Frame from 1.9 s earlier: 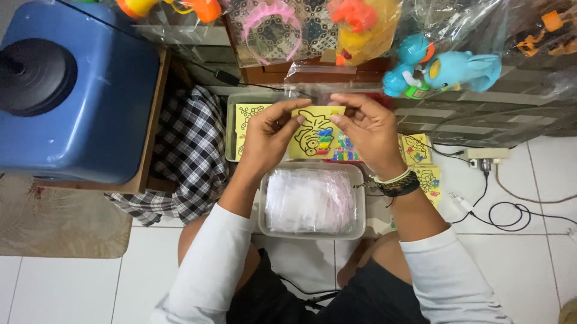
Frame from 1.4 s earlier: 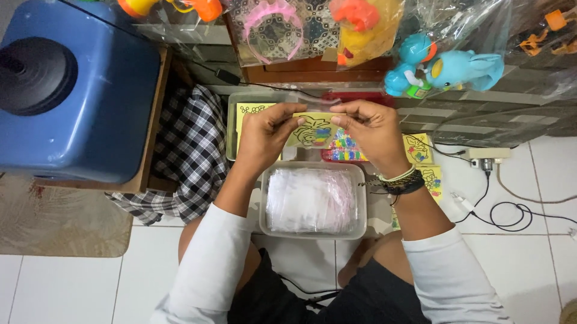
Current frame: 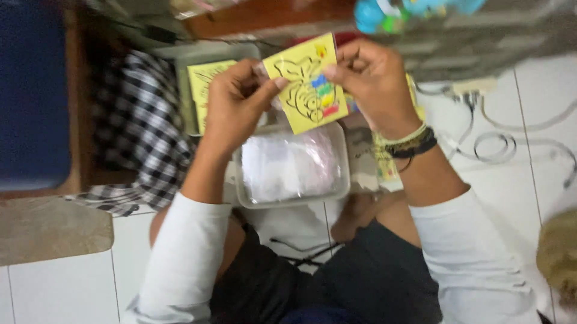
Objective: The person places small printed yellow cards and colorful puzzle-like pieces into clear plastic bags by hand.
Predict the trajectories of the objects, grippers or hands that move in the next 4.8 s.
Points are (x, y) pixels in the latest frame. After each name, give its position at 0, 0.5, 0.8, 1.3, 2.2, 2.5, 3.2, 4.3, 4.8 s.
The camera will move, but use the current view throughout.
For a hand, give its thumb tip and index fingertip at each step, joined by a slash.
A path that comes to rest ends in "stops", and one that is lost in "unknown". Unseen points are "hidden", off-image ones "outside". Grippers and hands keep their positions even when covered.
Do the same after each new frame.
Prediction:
bagged yellow fish card with colorful pieces: (307, 84) (476, 79) (436, 112) (389, 87) (402, 91) stops
clear plastic bag: hidden hidden hidden hidden (281, 159) (286, 153) (254, 112) (263, 93) (167, 69)
left hand: (282, 82)/(276, 81) (276, 134)/(281, 122) (269, 166)/(268, 149) (276, 170)/(279, 150) (279, 164)/(279, 159) (277, 160)/(276, 147) (266, 137)/(249, 74) (262, 97)/(261, 85) (160, 79)/(154, 75)
right hand: (329, 75)/(329, 63) (505, 59)/(510, 54) (453, 110)/(455, 109) (403, 89)/(399, 82) (421, 65)/(424, 50) (338, 80)/(331, 44) (276, 116)/(270, 96) (285, 77)/(285, 65) (240, 115)/(241, 99)

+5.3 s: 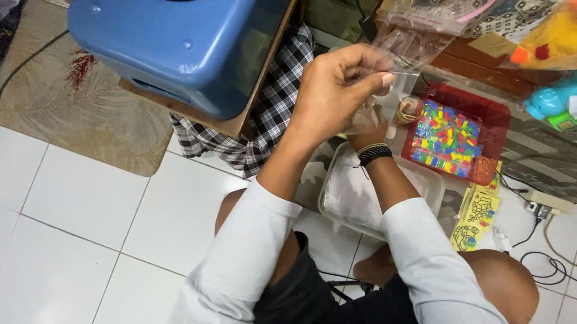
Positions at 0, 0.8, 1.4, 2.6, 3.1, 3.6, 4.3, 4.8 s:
clear plastic bag: (392, 76) (391, 80) (431, 95) (457, 143) (477, 148) (492, 130) (457, 88) (458, 91)
yellow card with car drawing: (339, 120) (347, 123) outside (549, 147) (474, 152) (485, 141) (447, 99) (452, 101)
left hand: (388, 80)/(388, 71) (388, 81)/(388, 69) (428, 111)/(426, 104) (461, 153)/(461, 149) (471, 140)/(470, 135) (478, 151)/(484, 134) (433, 112)/(435, 104) (433, 115)/(440, 104)
right hand: (348, 112)/(353, 99) (368, 109)/(367, 103) outside outside (518, 139)/(520, 126) (536, 123)/(534, 121) (456, 149)/(454, 143) (444, 158)/(445, 141)

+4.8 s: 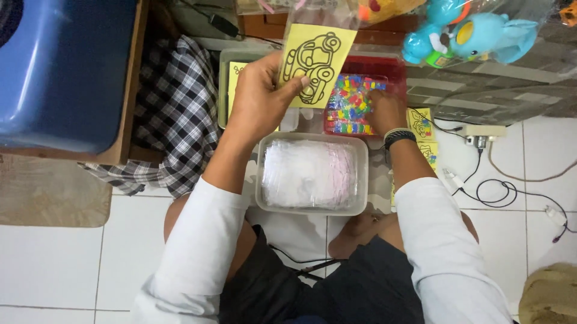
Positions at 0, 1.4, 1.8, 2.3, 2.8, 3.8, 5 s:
clear plastic bag: (316, 54) (341, 74) (347, 80) (360, 81) (332, 57) (273, 28) (281, 30)
yellow card with car drawing: (314, 65) (337, 85) (344, 89) (357, 94) (331, 65) (274, 39) (282, 42)
strip of colorful pieces: hidden (408, 48) (384, 57) (378, 84) (342, 92) (288, 66) (301, 70)
left hand: (303, 83)/(305, 71) (329, 98)/(323, 95) (338, 104)/(338, 94) (344, 109)/(347, 97) (323, 86)/(324, 72) (271, 57)/(263, 41) (286, 59)/(279, 51)
right hand: (372, 116)/(368, 99) (416, 49)/(420, 35) (388, 65)/(398, 30) (391, 61)/(394, 57) (396, 50)/(416, 1) (313, 93)/(328, 73) (324, 71)/(325, 66)

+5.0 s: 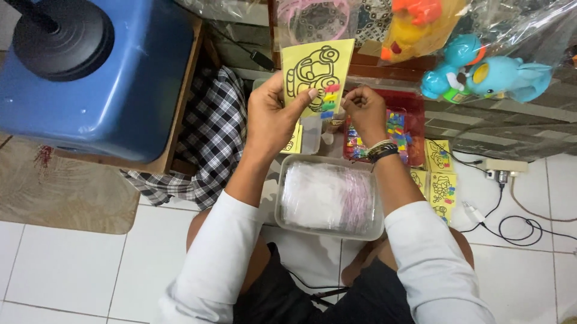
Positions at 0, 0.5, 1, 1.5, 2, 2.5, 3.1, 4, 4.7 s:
clear plastic bag: (316, 67) (348, 89) (378, 112) (381, 110) (377, 112) (364, 116) (362, 108) (364, 108) (355, 102)
yellow card with car drawing: (316, 77) (344, 99) (374, 120) (378, 119) (374, 123) (362, 126) (359, 121) (361, 121) (354, 113)
strip of colorful pieces: (330, 101) (347, 117) (376, 133) (382, 138) (382, 136) (372, 137) (367, 134) (369, 133) (364, 126)
thin wooden stick: hidden (454, 68) (402, 102) (399, 117) (397, 130) (389, 133) (380, 136) (379, 135) (363, 134)
left hand: (318, 91)/(312, 84) (334, 109)/(331, 100) (362, 131)/(362, 124) (367, 126)/(367, 121) (365, 127)/(368, 114) (358, 110)/(363, 104) (347, 96)/(357, 98) (349, 98)/(341, 61) (341, 100)/(344, 77)
right hand: (345, 101)/(347, 97) (468, 63)/(503, 56) (414, 93)/(428, 85) (406, 94)/(406, 90) (408, 106)/(411, 104) (380, 101)/(417, 46) (386, 89)/(382, 94) (390, 86)/(383, 95) (377, 97)/(393, 65)

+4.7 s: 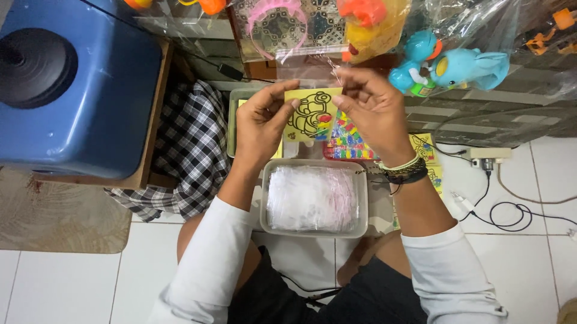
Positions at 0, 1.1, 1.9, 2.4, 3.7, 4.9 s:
clear plastic bag: (312, 103) (320, 119) (361, 117) hidden (395, 139) hidden
yellow card with car drawing: (312, 114) (320, 120) (361, 117) hidden (395, 139) hidden
strip of colorful pieces: (323, 126) (333, 131) (378, 133) hidden hidden hidden
left hand: (299, 103)/(298, 81) (302, 109)/(300, 104) (319, 119)/(319, 111) (304, 117)/(304, 110) (305, 185)/(309, 171) (302, 160)/(303, 156)
right hand: (331, 97)/(341, 65) (340, 96)/(342, 92) (391, 110)/(394, 102) unknown

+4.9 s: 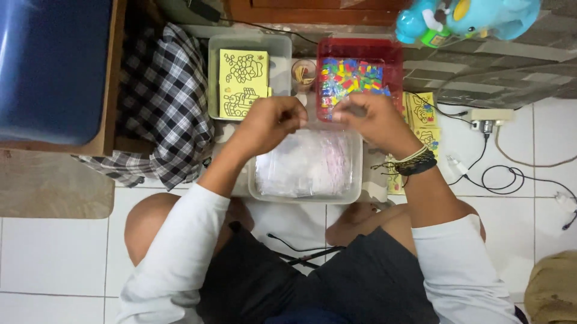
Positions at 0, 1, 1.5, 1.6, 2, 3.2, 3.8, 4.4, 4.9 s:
clear plastic bag: (317, 135) (287, 95) (222, 53) (217, 50) (221, 57) (271, 75) (300, 94) (302, 88) (303, 100)
yellow card with tank drawing: (242, 102) (242, 102) (242, 102) (242, 102) hidden (361, 13) (347, 56) (311, 85) (304, 107)
left hand: (301, 127)/(302, 122) (278, 88)/(280, 81) (213, 64)/(207, 53) (212, 62)/(205, 51) (216, 53)/(211, 44) (272, 83)/(271, 77) (301, 100)/(302, 97) (297, 103)/(300, 98) (303, 99)/(292, 101)
right hand: (335, 121)/(333, 111) (335, 75)/(334, 72) (276, 96)/(270, 87) (280, 94)/(280, 81) (297, 78)/(273, 77) (410, 9)/(426, 6) (378, 34)/(376, 26) (330, 60)/(336, 53) (313, 79)/(310, 71)

